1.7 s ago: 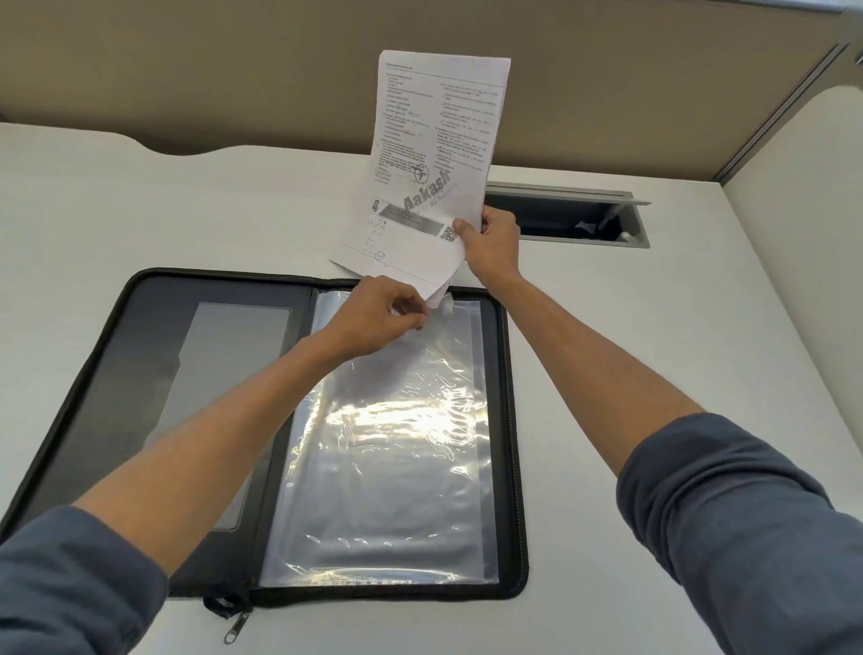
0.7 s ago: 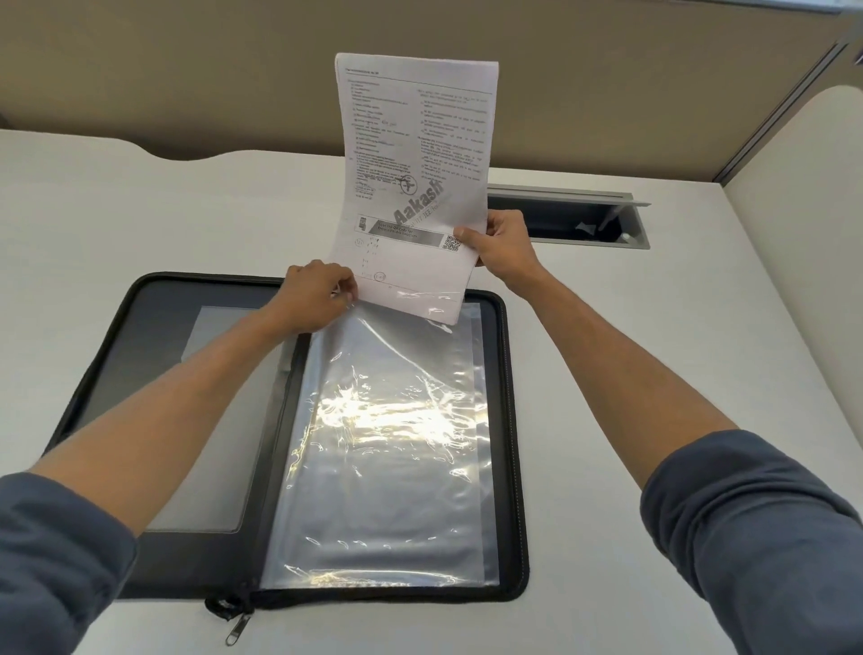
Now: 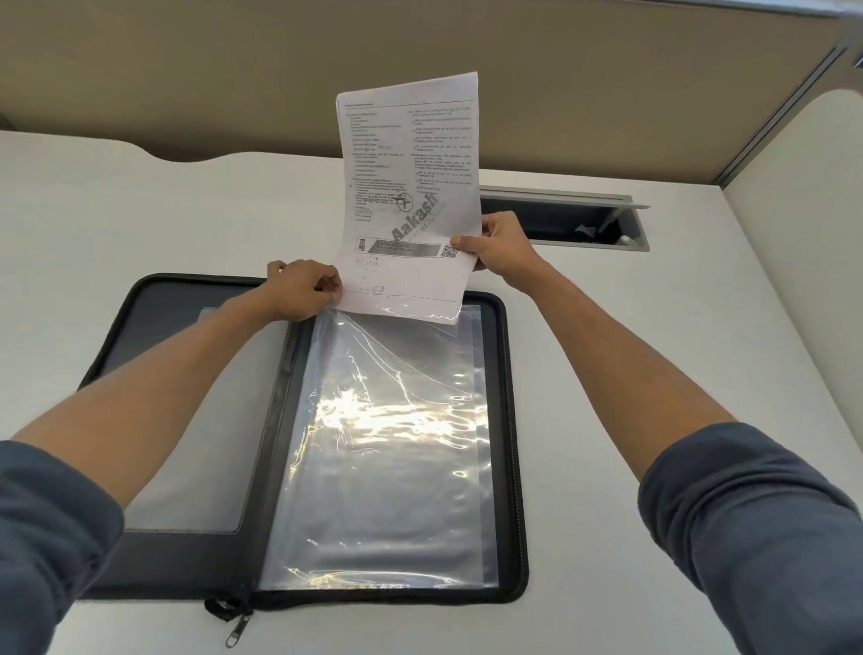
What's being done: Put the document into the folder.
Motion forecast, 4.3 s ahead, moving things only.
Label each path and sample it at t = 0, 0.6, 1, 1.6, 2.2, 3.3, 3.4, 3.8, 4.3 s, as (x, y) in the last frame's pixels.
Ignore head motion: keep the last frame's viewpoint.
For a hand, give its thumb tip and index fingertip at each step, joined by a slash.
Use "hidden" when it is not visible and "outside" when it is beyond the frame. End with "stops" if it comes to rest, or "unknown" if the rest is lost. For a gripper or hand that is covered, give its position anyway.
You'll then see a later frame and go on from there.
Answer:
printed paper document: (409, 201) (413, 236) (398, 220) (400, 271) (399, 298) (393, 324) (394, 326) (397, 320) (395, 332)
left hand: (331, 292)/(337, 297) (342, 268)/(330, 250) (346, 265)/(338, 250) (350, 260)/(348, 251) (354, 246)/(339, 212) (348, 267)/(348, 222) (347, 266)/(346, 220) (351, 267)/(352, 228) (352, 258)/(353, 241)
right hand: (454, 241)/(453, 233) (450, 261)/(452, 249) (444, 250)/(444, 238) (445, 285)/(442, 273) (466, 282)/(467, 261) (447, 328)/(462, 265) (451, 331)/(468, 259) (456, 317)/(468, 258) (461, 292)/(473, 260)

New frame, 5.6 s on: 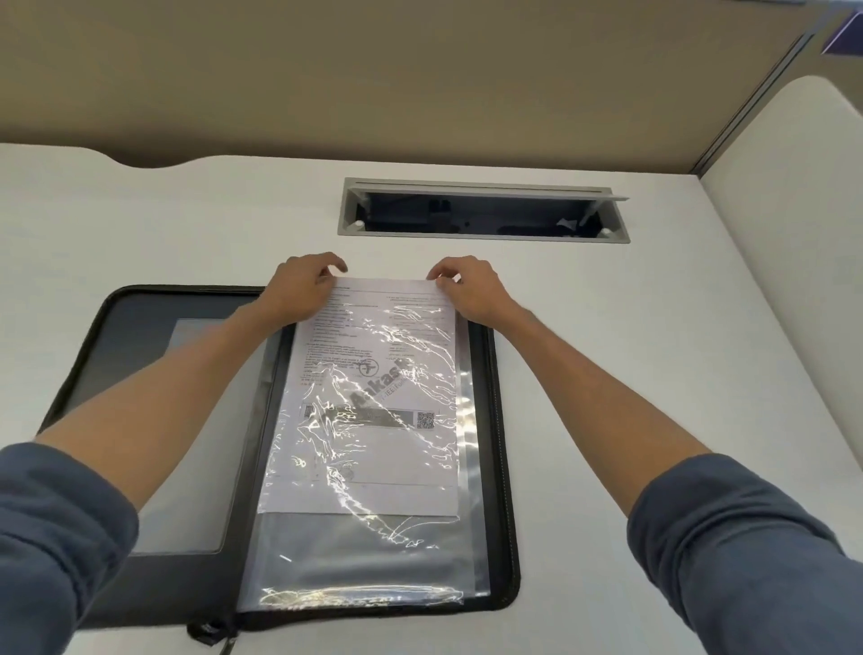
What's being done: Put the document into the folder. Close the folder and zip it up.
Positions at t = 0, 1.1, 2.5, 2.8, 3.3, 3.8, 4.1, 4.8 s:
printed paper document: (371, 386) (362, 431) (371, 452) (412, 479) stops
maroon and black zip folder: (270, 446) (270, 446) (270, 446) (270, 446) (270, 446) (270, 446) (270, 446) (298, 463)
left hand: (324, 276)/(340, 274) (364, 347)/(352, 312) (346, 352)/(311, 302) (338, 419)/(302, 360) (381, 400)/(342, 346) (211, 411)/(155, 395) (134, 428)/(53, 453) (39, 391)/(31, 366)
right hand: (444, 279)/(432, 281) (422, 336)/(427, 315) (422, 349)/(430, 310) (404, 410)/(437, 356) (445, 390)/(473, 340) (440, 411)/(444, 388) (409, 464)/(402, 445) (258, 541)/(251, 501)

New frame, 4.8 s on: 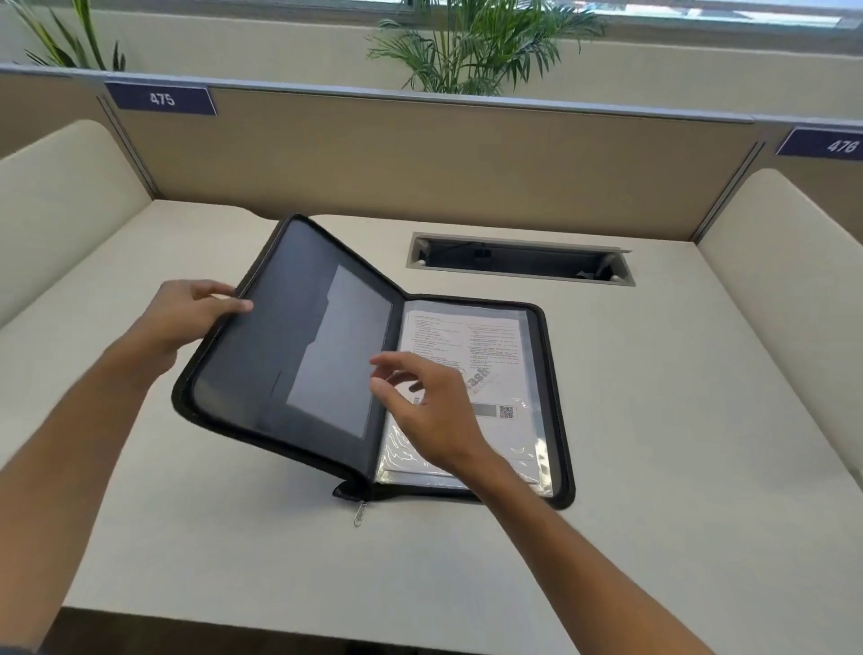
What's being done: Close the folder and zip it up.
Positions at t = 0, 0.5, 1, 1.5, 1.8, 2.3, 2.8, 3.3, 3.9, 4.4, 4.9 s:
maroon and black zip folder: (384, 378) (442, 388) (481, 381) (478, 391) stops
left hand: (251, 307)/(245, 296) (387, 307)/(414, 313) (397, 428)/(404, 429) (372, 481)/(377, 478) (368, 506)/(373, 494) (360, 500)/(364, 500) (362, 495)/(367, 500) (355, 485)/(359, 488) (355, 484)/(358, 486) (468, 502)/(461, 454) (524, 498)/(530, 469)
right hand: (376, 380)/(371, 362) (395, 341)/(419, 293) (561, 422)/(556, 400) (562, 471)/(570, 447) (543, 482)/(555, 457) (371, 519)/(384, 508) (370, 505)/(375, 518) (438, 503)/(446, 526) (557, 518)/(562, 535) (574, 513)/(578, 523) (586, 504)/(596, 525)

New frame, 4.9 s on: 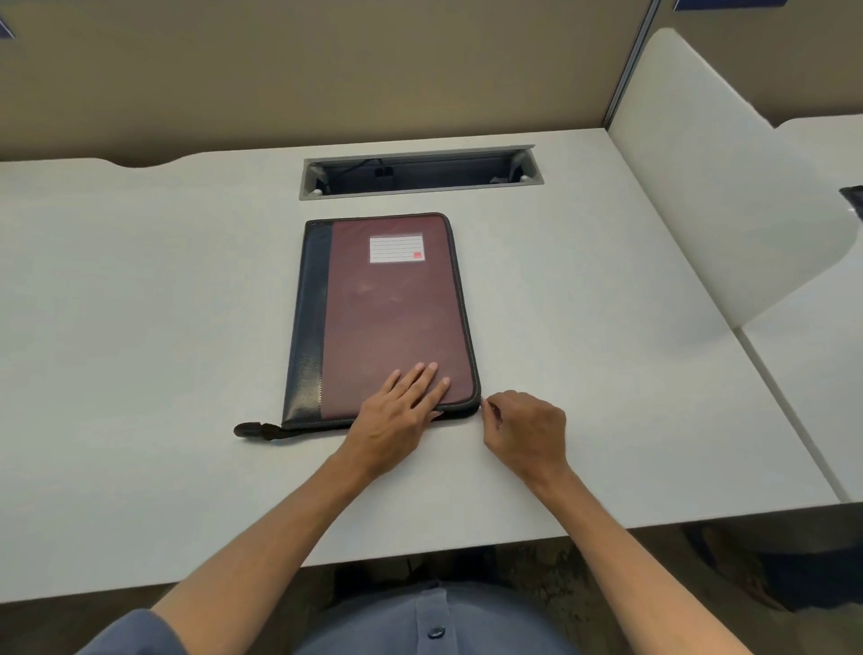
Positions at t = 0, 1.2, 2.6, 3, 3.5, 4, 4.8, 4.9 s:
maroon and black zip folder: (382, 319) (385, 305) stops
left hand: (430, 412)/(437, 384) (432, 416)/(440, 386) (458, 223)/(445, 213) (449, 219)/(450, 221) (453, 204)/(449, 198) (425, 210)/(419, 207) (375, 209)/(375, 209) (363, 214)/(359, 210)
right hand: (490, 406)/(499, 423) (465, 249)/(479, 260) (456, 219)/(460, 216) (469, 226)/(465, 222) (444, 226)/(448, 238) (440, 227)/(447, 239) (447, 226)/(452, 236) (447, 226)/(452, 237)

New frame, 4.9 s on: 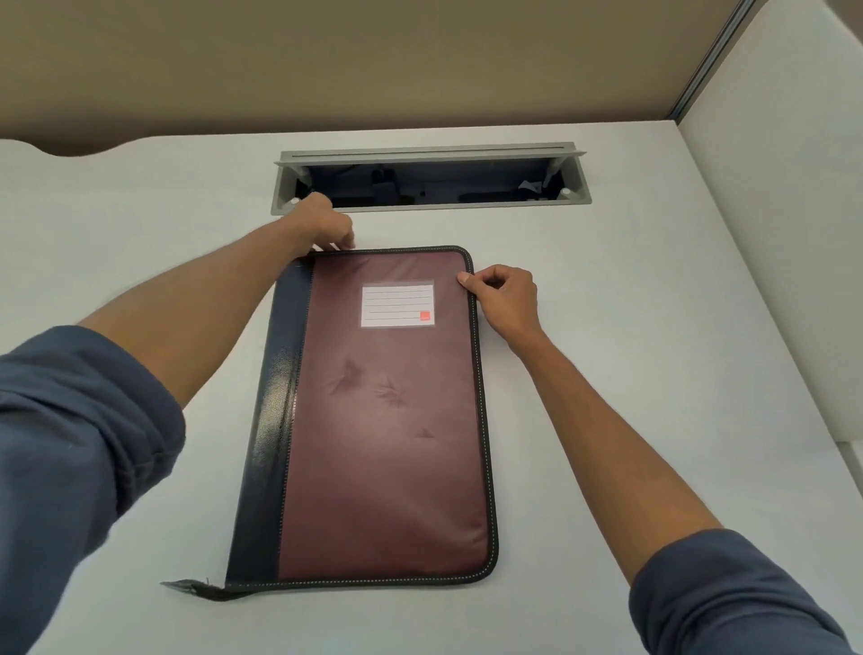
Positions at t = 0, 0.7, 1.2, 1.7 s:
maroon and black zip folder: (372, 406) (362, 415) (350, 430) (350, 430)
left hand: (351, 245)/(347, 239) (295, 279)/(284, 270) (308, 406)/(277, 351) (316, 384)/(280, 336)
right hand: (462, 273)/(467, 285) (448, 313)/(470, 284) (417, 388)/(454, 338) (419, 368)/(453, 319)

